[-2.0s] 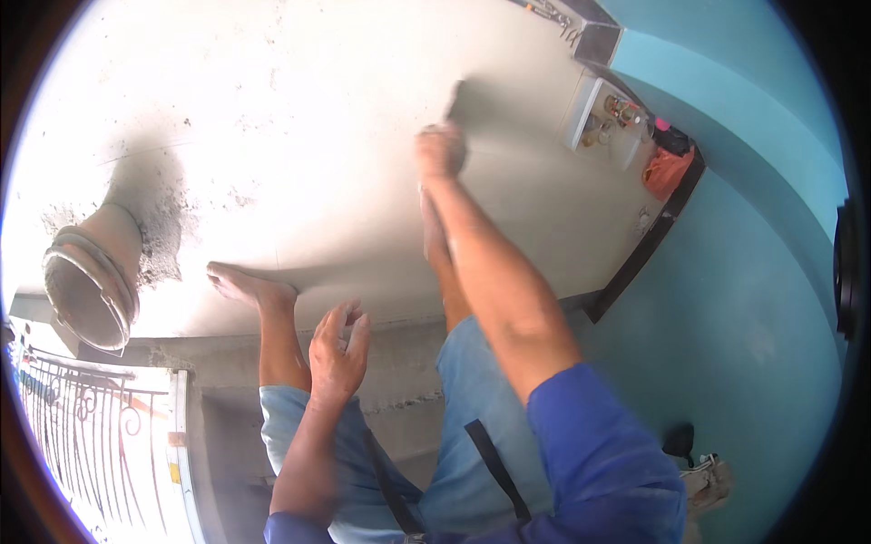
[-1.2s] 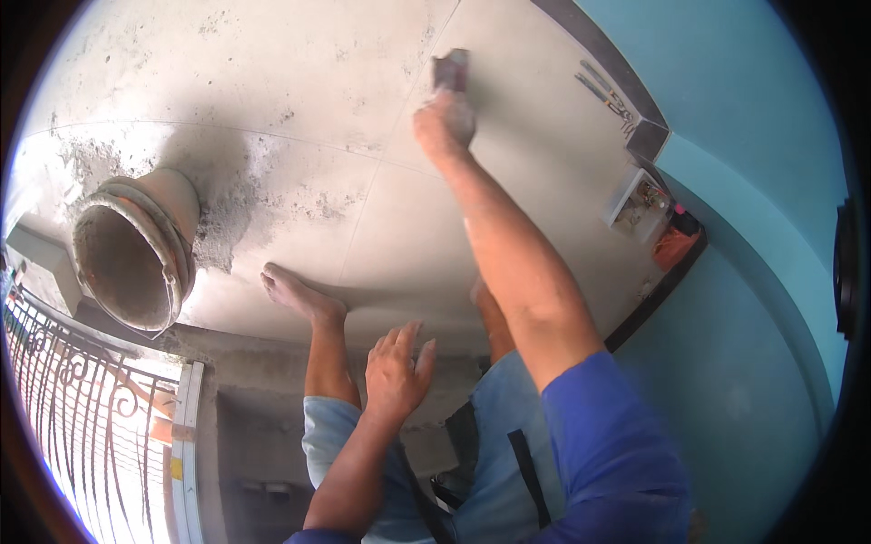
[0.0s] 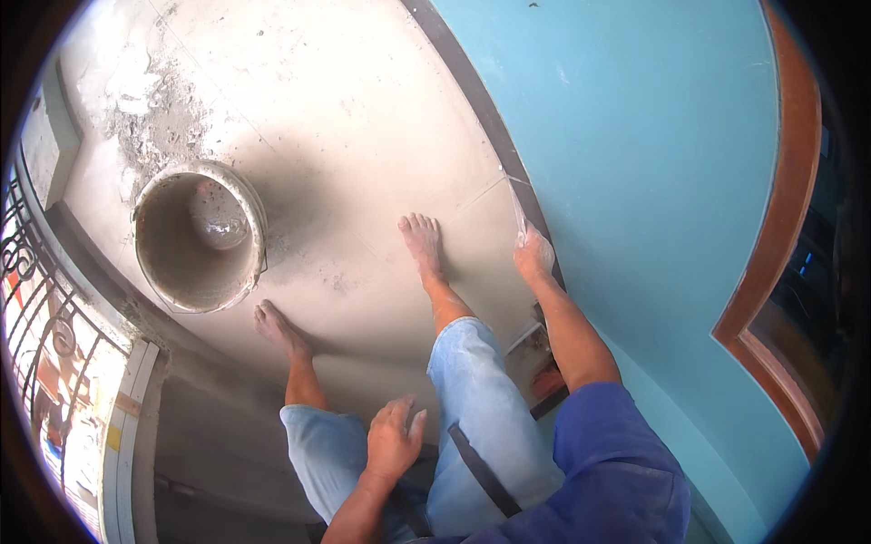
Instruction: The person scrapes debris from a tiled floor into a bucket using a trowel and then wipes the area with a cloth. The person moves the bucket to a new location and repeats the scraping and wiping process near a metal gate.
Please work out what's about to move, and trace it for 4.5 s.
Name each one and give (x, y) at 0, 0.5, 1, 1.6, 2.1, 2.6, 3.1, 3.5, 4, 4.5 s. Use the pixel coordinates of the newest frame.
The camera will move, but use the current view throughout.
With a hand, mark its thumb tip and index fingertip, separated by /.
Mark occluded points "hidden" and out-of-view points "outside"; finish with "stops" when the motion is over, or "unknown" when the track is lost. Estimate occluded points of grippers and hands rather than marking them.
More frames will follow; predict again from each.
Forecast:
red plastic scraper: (520, 226) (507, 194) (493, 156) (482, 125) (448, 107) (432, 52) (318, 137) stops
small dark bunch of keys: outside outside outside outside outside outside outside outside (355, 28) (462, 193)
left hand: (420, 416)/(411, 397) (368, 290)/(369, 270) (347, 267)/(345, 251) (341, 277)/(337, 261) (331, 278)/(326, 262) (320, 274)/(315, 258) (295, 260)/(280, 228) (288, 254)/(280, 232) (300, 263)/(281, 227) (273, 243)/(270, 222)
right hand: (517, 236)/(522, 221) (506, 207)/(510, 195) (497, 169)/(499, 158) (498, 103)/(502, 78) (456, 111)/(460, 101) (441, 64)/(442, 57) (358, 34)/(378, 15) outside (369, 26)/(373, 21) (484, 192)/(480, 187)

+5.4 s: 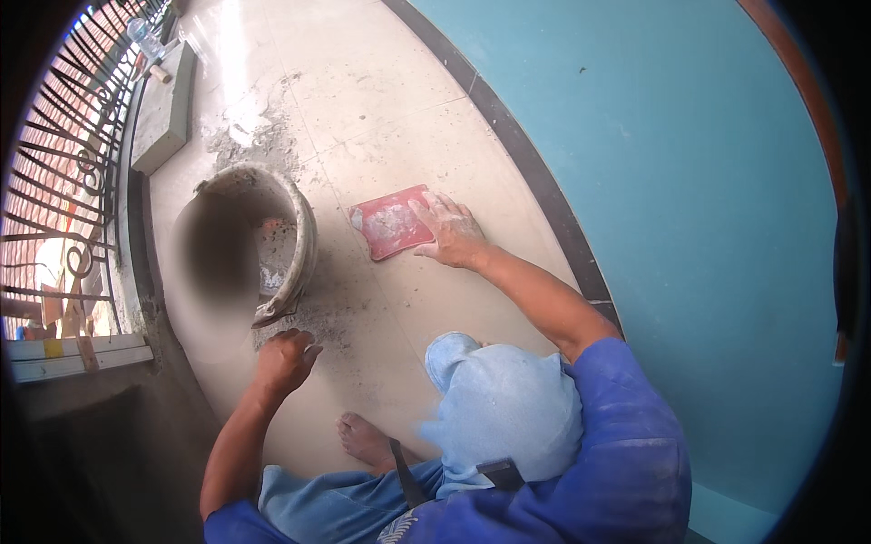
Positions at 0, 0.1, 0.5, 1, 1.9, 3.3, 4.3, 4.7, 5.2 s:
red plastic scraper: (395, 223) (393, 221) (416, 159) (452, 147) (329, 285) (295, 332) (263, 398) (236, 359) (199, 343)
stack of cement-stained buckets: (245, 245) (245, 245) (245, 245) (246, 247) (162, 274) (131, 338) (183, 472) (207, 521) (226, 500)
left hand: (318, 351)/(309, 346) (304, 350)/(295, 348) (236, 331)/(233, 335) (184, 284)/(198, 275) (135, 322)/(138, 314) (91, 349)/(96, 336) outside/(196, 543) outside outside
right hand: (422, 251)/(424, 204) (411, 261)/(400, 211) (443, 192)/(439, 161) (463, 171)/(463, 166) (350, 270)/(341, 267) (320, 318)/(312, 309) (275, 388)/(271, 387) (243, 340)/(239, 335) (202, 331)/(203, 325)

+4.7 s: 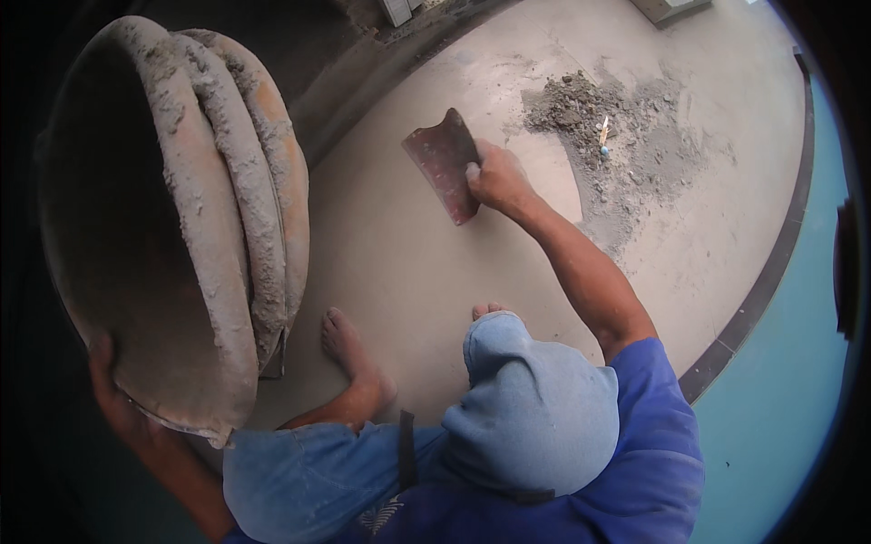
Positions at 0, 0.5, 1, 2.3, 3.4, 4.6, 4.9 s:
red plastic scraper: (445, 165) (432, 92) (529, 212) outside (616, 408) (498, 482) (570, 333)
stack of cement-stained buckets: (174, 228) (234, 249) (259, 257) (372, 225) outside (639, 7) (639, 7)
left hand: (105, 337)/(117, 308) (152, 333)/(155, 296) (166, 315)/(163, 261) (273, 245)/(271, 207) outside (703, 257)/(707, 222) (666, 186)/(688, 172)
right hand: (472, 167)/(471, 154) (451, 94)/(454, 89) (564, 226)/(552, 212) outside (615, 403)/(630, 406) (496, 456)/(509, 462) (542, 337)/(567, 342)

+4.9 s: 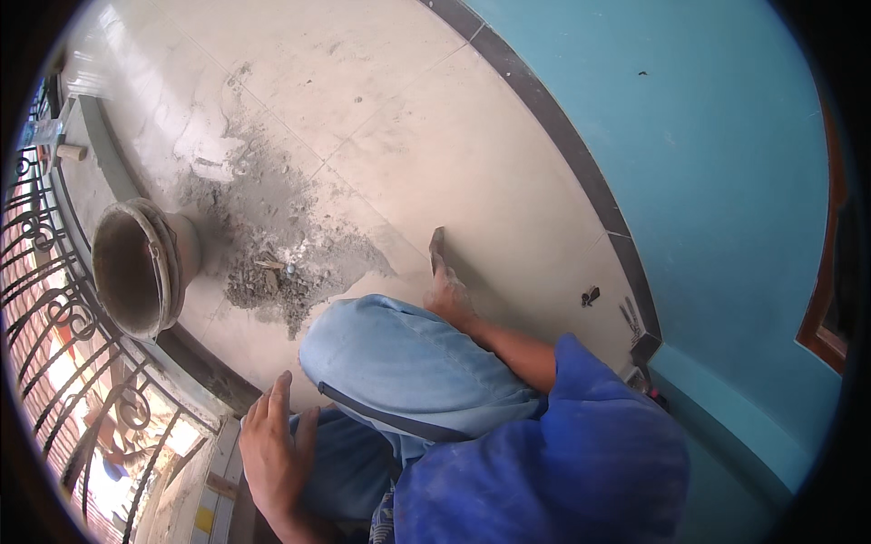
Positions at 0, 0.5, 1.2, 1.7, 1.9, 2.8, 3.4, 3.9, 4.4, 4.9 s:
red plastic scraper: (438, 254) (503, 74) (512, 74) (339, 128) (299, 210) (366, 199) (412, 266) (402, 180) (513, 93) (450, 42)
left hand: (308, 420)/(284, 380) (320, 445)/(287, 409) (322, 462)/(287, 431) (332, 454)/(301, 422) (329, 432)/(295, 405) (321, 441)/(289, 413) (322, 466)/(288, 432) (274, 376)/(263, 356) (287, 252)/(279, 261) (242, 296)/(238, 295)
right hand: (439, 290)/(448, 254) (513, 95)/(514, 84) (528, 102)/(528, 97) (351, 151)/(352, 137) (325, 220)/(316, 202) (391, 223)/(378, 202) (424, 280)/(424, 276) (420, 197)/(417, 174) (529, 112)/(536, 80) (466, 61)/(465, 53)

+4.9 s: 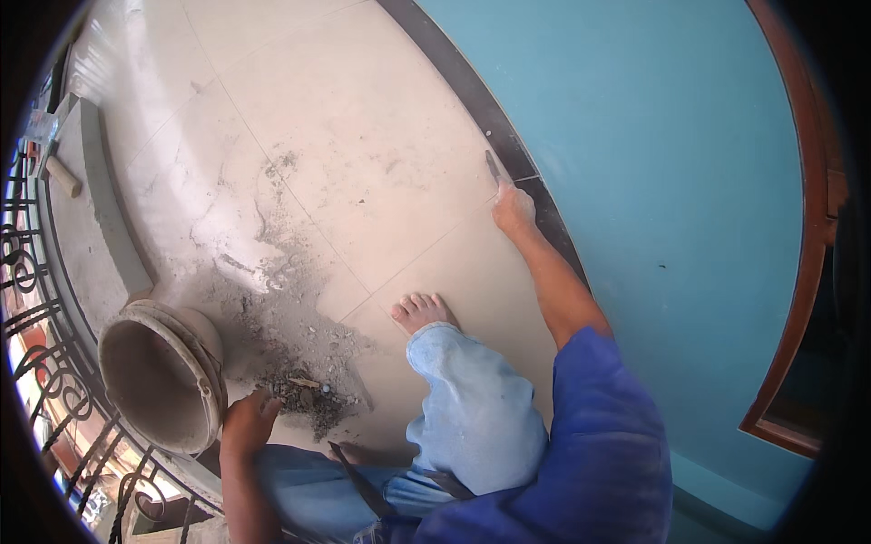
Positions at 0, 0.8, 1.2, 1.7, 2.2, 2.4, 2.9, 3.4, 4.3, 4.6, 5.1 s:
red plastic scraper: (494, 171) (417, 174) (450, 82) (423, 105) (338, 241) (418, 61) (286, 273) (281, 103) (170, 148) (187, 263) (187, 276)
stack of cement-stained buckets: (162, 375) (162, 375) (162, 375) (162, 375) (162, 375) (162, 375) (162, 375) (162, 375) (185, 406) (232, 482) (271, 493)
left hand: (279, 405)/(270, 399) (311, 439)/(293, 423) (354, 464)/(331, 447) (376, 448)/(348, 432) (372, 454)/(341, 439) (374, 469)/(345, 456) (355, 438)/(330, 427) (273, 477)/(264, 464) (228, 471)/(222, 454) (288, 531)/(274, 516) (318, 521)/(307, 509)
right hand: (506, 196)/(505, 185) (446, 190)/(436, 166) (463, 94)/(460, 82) (441, 128)/(433, 118) (380, 236)/(350, 223) (422, 78)/(417, 64) (312, 265)/(290, 262) (309, 113)/(295, 105) (195, 138)/(167, 148) (201, 265)/(197, 271) (207, 249)/(189, 270)

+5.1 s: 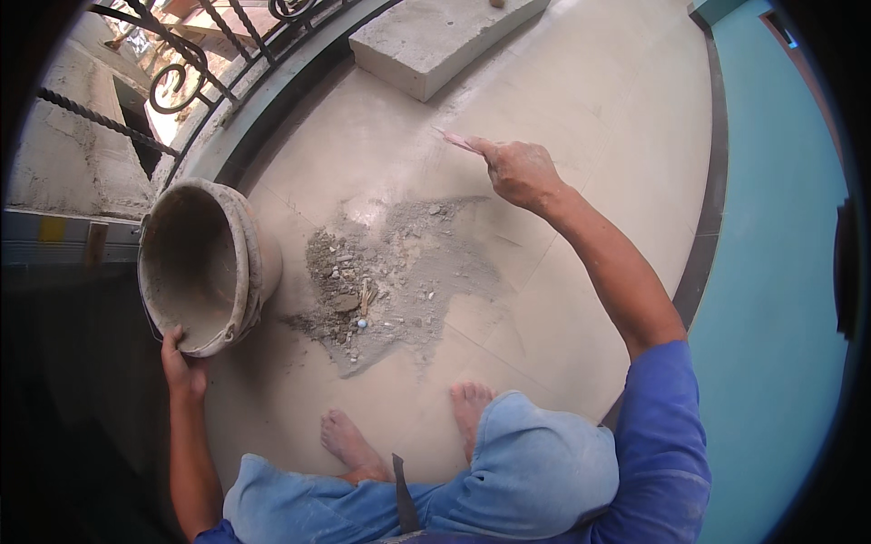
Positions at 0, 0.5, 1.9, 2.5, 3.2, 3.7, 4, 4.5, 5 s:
red plastic scraper: (461, 143) (398, 180) (418, 301) (506, 249) (559, 258) stops
stack of cement-stained buckets: (207, 267) (207, 270) (205, 260) (207, 247) (344, 74) outside outside outside outside
left hand: (178, 326)/(187, 310) (180, 335)/(189, 320) (183, 310)/(193, 298) (190, 306)/(193, 289) (268, 125)/(273, 117) outside/(287, 2) outside outside outside
right hand: (497, 164)/(466, 144) (424, 196)/(405, 186) (451, 325)/(436, 290) (522, 283)/(513, 250) (553, 285)/(551, 254) stops

